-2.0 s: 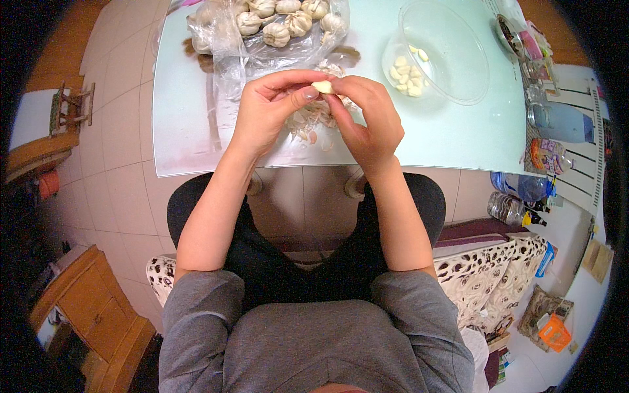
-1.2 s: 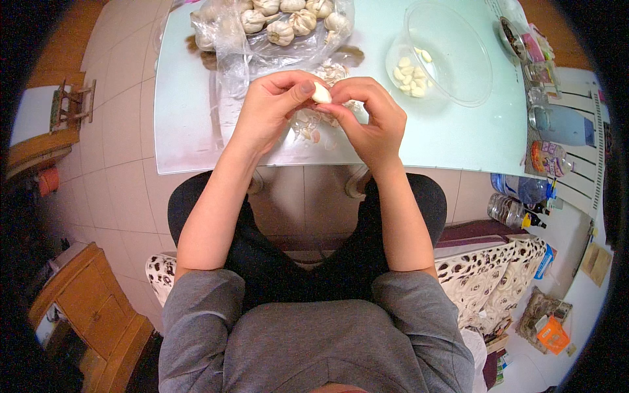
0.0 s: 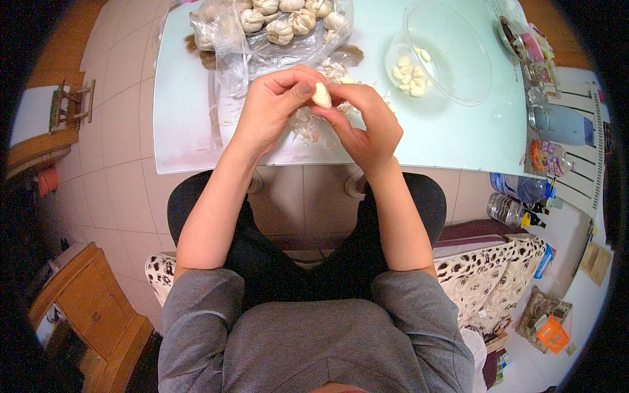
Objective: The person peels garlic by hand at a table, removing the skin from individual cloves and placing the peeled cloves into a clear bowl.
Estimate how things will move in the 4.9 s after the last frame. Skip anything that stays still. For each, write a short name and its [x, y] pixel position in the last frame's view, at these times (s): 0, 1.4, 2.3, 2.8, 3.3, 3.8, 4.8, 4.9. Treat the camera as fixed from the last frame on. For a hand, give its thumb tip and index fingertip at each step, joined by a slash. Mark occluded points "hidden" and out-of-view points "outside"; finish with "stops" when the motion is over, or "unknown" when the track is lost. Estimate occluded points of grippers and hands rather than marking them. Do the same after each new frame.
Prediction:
pale garlic clove: [321, 95] [324, 93] [324, 94] [324, 92] [324, 84] [329, 84] stops
left hand: [311, 82]/[323, 94] [314, 85]/[320, 92] [318, 87]/[322, 90] [316, 86]/[320, 91] [316, 87]/[317, 78] [321, 95]/[318, 84] [314, 96]/[314, 83] [314, 97]/[318, 84]
right hand: [314, 114]/[327, 96] [319, 111]/[325, 100] [321, 108]/[333, 97] [322, 109]/[332, 97] [336, 93]/[339, 84] [342, 88]/[343, 79] [344, 91]/[343, 77] [344, 91]/[337, 79]

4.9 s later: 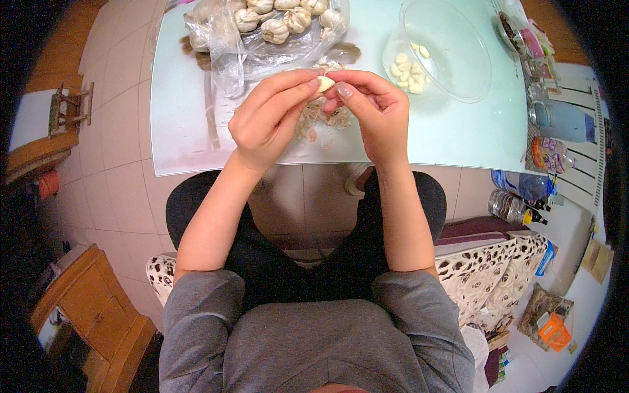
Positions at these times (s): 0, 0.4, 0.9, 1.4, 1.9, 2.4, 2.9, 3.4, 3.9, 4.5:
pale garlic clove: [324, 84] [325, 89] [326, 87] [325, 85] [321, 89] [324, 89] [324, 88] [314, 75] [309, 76] [316, 85]
left hand: [310, 95]/[314, 82] [307, 96]/[315, 83] [308, 97]/[316, 84] [308, 92]/[311, 82] [306, 91]/[312, 85] [309, 92]/[313, 84] [315, 89]/[316, 83] [299, 72]/[305, 77] [289, 67]/[306, 75] [312, 74]/[314, 91]
right hand: [341, 89]/[333, 76] [337, 93]/[327, 82] [337, 91]/[328, 80] [336, 88]/[328, 79] [328, 97]/[336, 88] [329, 96]/[337, 88] [339, 89]/[343, 87] [325, 99]/[329, 95] [343, 86]/[348, 84] [323, 95]/[332, 87]

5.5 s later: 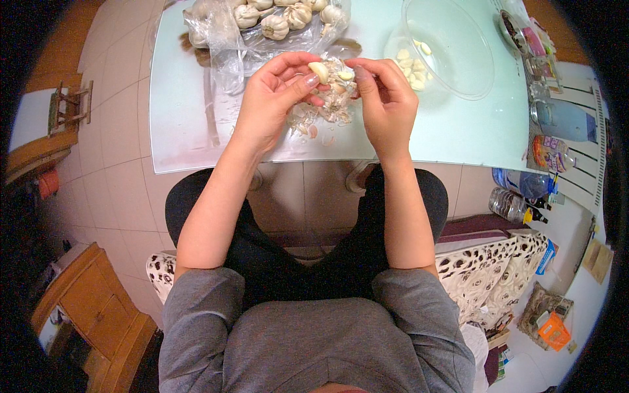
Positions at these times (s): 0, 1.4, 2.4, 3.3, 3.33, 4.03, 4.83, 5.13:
pale garlic clove: [318, 72] [321, 79] [311, 72] [319, 94] [318, 94] [313, 98] [316, 74] [318, 73]
left hand: [314, 78]/[317, 62] [314, 81]/[321, 67] [300, 70]/[315, 63] [310, 84]/[322, 81] [309, 85]/[322, 82] [307, 84]/[320, 86] [302, 73]/[314, 65] [303, 73]/[313, 63]
right hand: [354, 78]/[352, 65] [325, 97]/[330, 82] [332, 96]/[339, 86] [334, 98]/[334, 87] [334, 98]/[335, 88] [331, 104]/[331, 92] [341, 93]/[346, 86] [343, 83]/[342, 74]

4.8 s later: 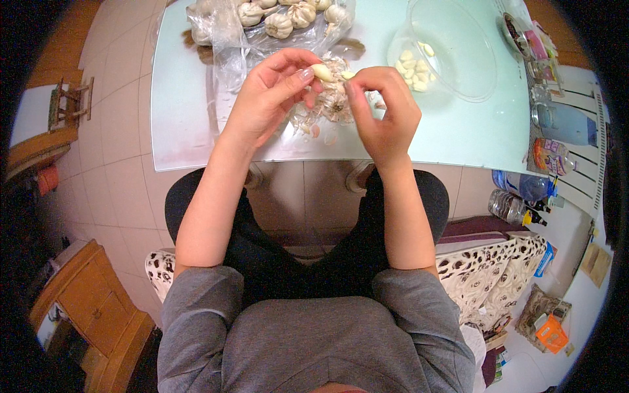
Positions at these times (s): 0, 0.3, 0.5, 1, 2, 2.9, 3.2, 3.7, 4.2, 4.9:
pale garlic clove: [321, 73] [323, 72] [324, 73] [321, 74] [324, 91] [318, 92] [307, 82] [352, 52] hidden hidden
garlic clove with papery skin: [348, 75] [348, 75] [348, 75] [348, 75] [348, 75] [348, 75] [348, 75] [354, 85] [358, 91] [345, 76]
left hand: [307, 72]/[319, 64] [308, 71]/[318, 62] [311, 74]/[319, 62] [314, 82]/[320, 65] [320, 92]/[331, 85] [307, 84]/[323, 82] [296, 78]/[312, 70] [343, 50]/[351, 37] [405, 22]/[401, 21] [326, 74]/[337, 58]
right hand: [345, 93]/[351, 86] [347, 83]/[347, 74] [353, 83]/[344, 75] [355, 79]/[346, 73] [327, 94]/[331, 97] [321, 109]/[324, 97] [331, 101]/[332, 94] [324, 93]/[324, 87] [366, 89]/[362, 88] [349, 78]/[346, 75]

